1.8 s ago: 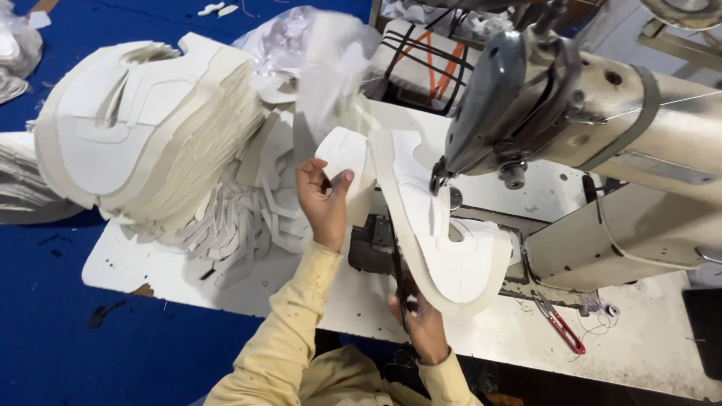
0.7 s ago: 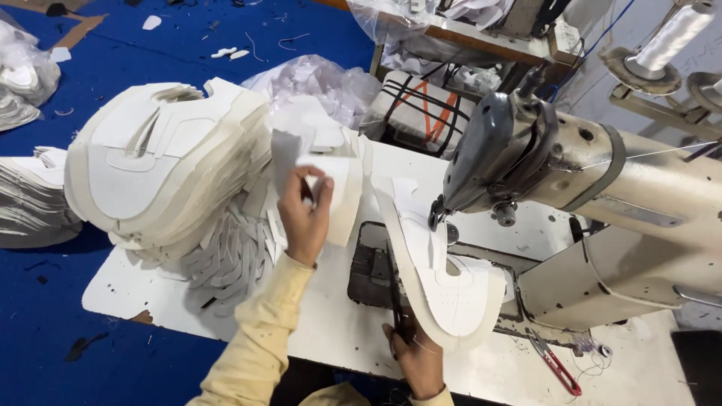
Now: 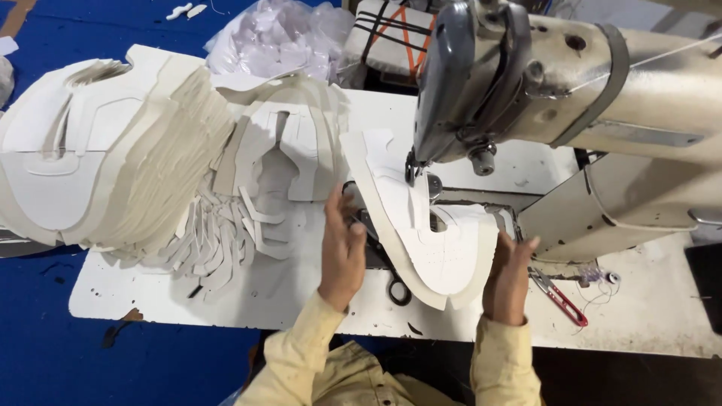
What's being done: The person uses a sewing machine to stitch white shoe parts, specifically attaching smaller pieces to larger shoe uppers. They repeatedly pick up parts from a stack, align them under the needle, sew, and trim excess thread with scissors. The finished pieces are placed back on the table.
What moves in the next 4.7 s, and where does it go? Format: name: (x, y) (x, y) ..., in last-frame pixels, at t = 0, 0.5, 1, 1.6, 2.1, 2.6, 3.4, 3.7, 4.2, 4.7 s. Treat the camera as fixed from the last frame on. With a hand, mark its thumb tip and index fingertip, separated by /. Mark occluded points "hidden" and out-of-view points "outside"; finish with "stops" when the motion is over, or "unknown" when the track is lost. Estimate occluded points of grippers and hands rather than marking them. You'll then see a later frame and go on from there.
white shoe upper: (423, 223) (432, 217) (427, 213) (427, 209) (426, 195) (419, 192) (378, 192) (381, 191) (391, 200) (399, 205)
left hand: (360, 218)/(342, 186) (406, 193)/(389, 165) (399, 192)/(384, 164) (400, 199)/(388, 173) (399, 189)/(383, 157) (394, 173)/(382, 143) (368, 227)/(360, 198) (354, 221)/(352, 194) (372, 212)/(368, 191) (398, 230)/(391, 206)
right hand: (518, 240)/(487, 224) (451, 244)/(476, 213) (451, 237)/(474, 203) (453, 228)/(475, 193) (454, 216)/(474, 185) (617, 217)/(656, 196) (617, 250)/(650, 229) (625, 252)/(661, 225) (625, 238)/(682, 208) (436, 245)/(430, 233)

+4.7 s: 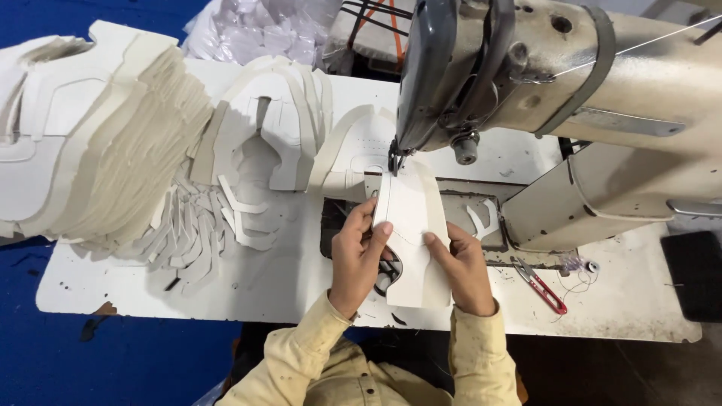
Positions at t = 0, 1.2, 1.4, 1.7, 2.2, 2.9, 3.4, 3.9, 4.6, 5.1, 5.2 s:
white shoe upper: (393, 197) (398, 175) (397, 173) (393, 175) (396, 169) (377, 176) (368, 161) stops
white shoe upper: hidden hidden hidden hidden (66, 121) (66, 121) outside (381, 255) (410, 262) stops
left hand: (392, 222)/(385, 198) (398, 212)/(372, 175) (393, 210)/(374, 178) (387, 198)/(375, 173) (382, 167)/(381, 152) (102, 100)/(21, 75) (9, 92)/outside (328, 277)/(325, 243) (315, 251)/(304, 235) (255, 199)/(260, 196) (256, 198)/(258, 198)
right hand: (430, 237)/(424, 225) (417, 200)/(412, 196) (415, 201)/(427, 196) (409, 193)/(430, 156) (414, 181)/(430, 156) (443, 178)/(443, 161) (429, 263)/(432, 241) (427, 298)/(430, 274) (402, 289)/(412, 278) stops

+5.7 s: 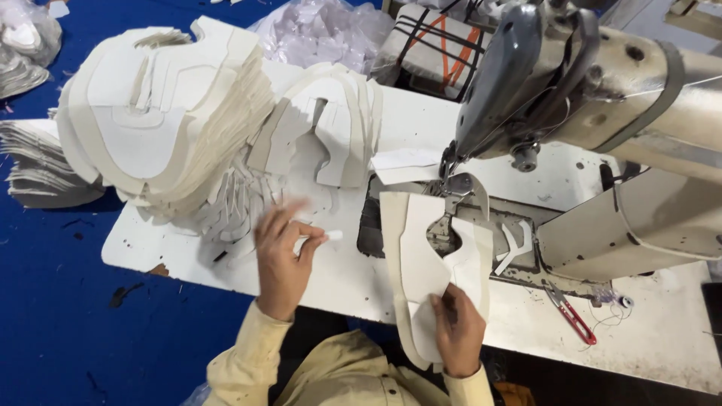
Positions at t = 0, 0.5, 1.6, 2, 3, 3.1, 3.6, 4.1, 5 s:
white shoe upper: (434, 271) (427, 271) (418, 270) (421, 270) (421, 271) (422, 266) (426, 242) (420, 224) (411, 220)
small curved white strip: (325, 236) (365, 273) (412, 268) (418, 269) (421, 272) (422, 270) (424, 244) (426, 220) (424, 205)
left hand: (323, 233)/(313, 232) (374, 274)/(381, 273) (413, 276)/(409, 266) (391, 263)/(379, 251) (398, 258)/(403, 256) (403, 255)/(407, 252) (439, 223)/(434, 196) (441, 195)/(439, 171) (437, 191)/(422, 164)
right hand: (433, 298)/(442, 286) (428, 288)/(428, 274) (416, 296)/(422, 265) (415, 305)/(429, 271) (408, 312)/(422, 284) (410, 310)/(423, 287) (432, 255)/(428, 252) (438, 222)/(430, 223) (441, 204)/(436, 214)

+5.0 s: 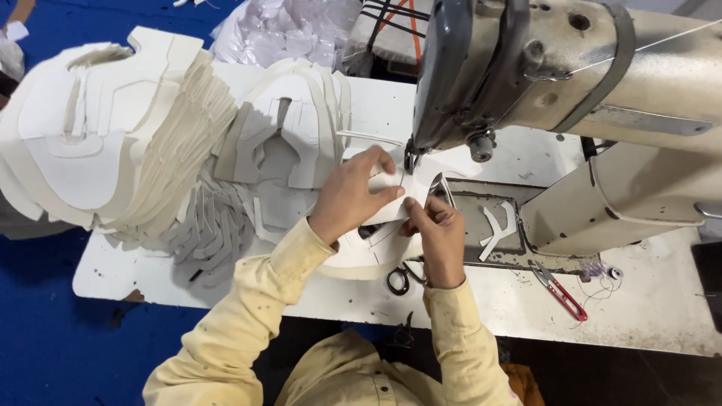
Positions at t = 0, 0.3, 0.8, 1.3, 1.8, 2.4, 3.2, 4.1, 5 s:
black scissors: (400, 276) (400, 276) (400, 276) (390, 283) (379, 290) (377, 314) (346, 258) (386, 274) (386, 274)
white shoe upper: (372, 140) (372, 140) (372, 140) (372, 140) (372, 140) (316, 159) (284, 160) (296, 102) (296, 102)
white shoe upper: (381, 220) (382, 221) (386, 219) (418, 223) (418, 219) (427, 219) (427, 219) (425, 218) (434, 206)
small curved white strip: (395, 203) (395, 197) (399, 185) (409, 189) (407, 185) (416, 192) (416, 192) (416, 192) (412, 185)
left hand: (400, 190)/(384, 163) (398, 185)/(385, 165) (400, 172)/(384, 154) (399, 189)/(382, 173) (371, 187)/(356, 166) (331, 167)/(316, 143) (298, 175)/(291, 172) (373, 187)/(354, 156) (405, 183)/(397, 154)
right hand: (408, 201)/(405, 212) (412, 188)/(405, 202) (442, 268)/(422, 274) (423, 293)/(429, 281) (398, 286)/(399, 272) (384, 330)/(394, 320) (359, 283)/(377, 266) (513, 236)/(477, 223) (458, 234)/(480, 198)

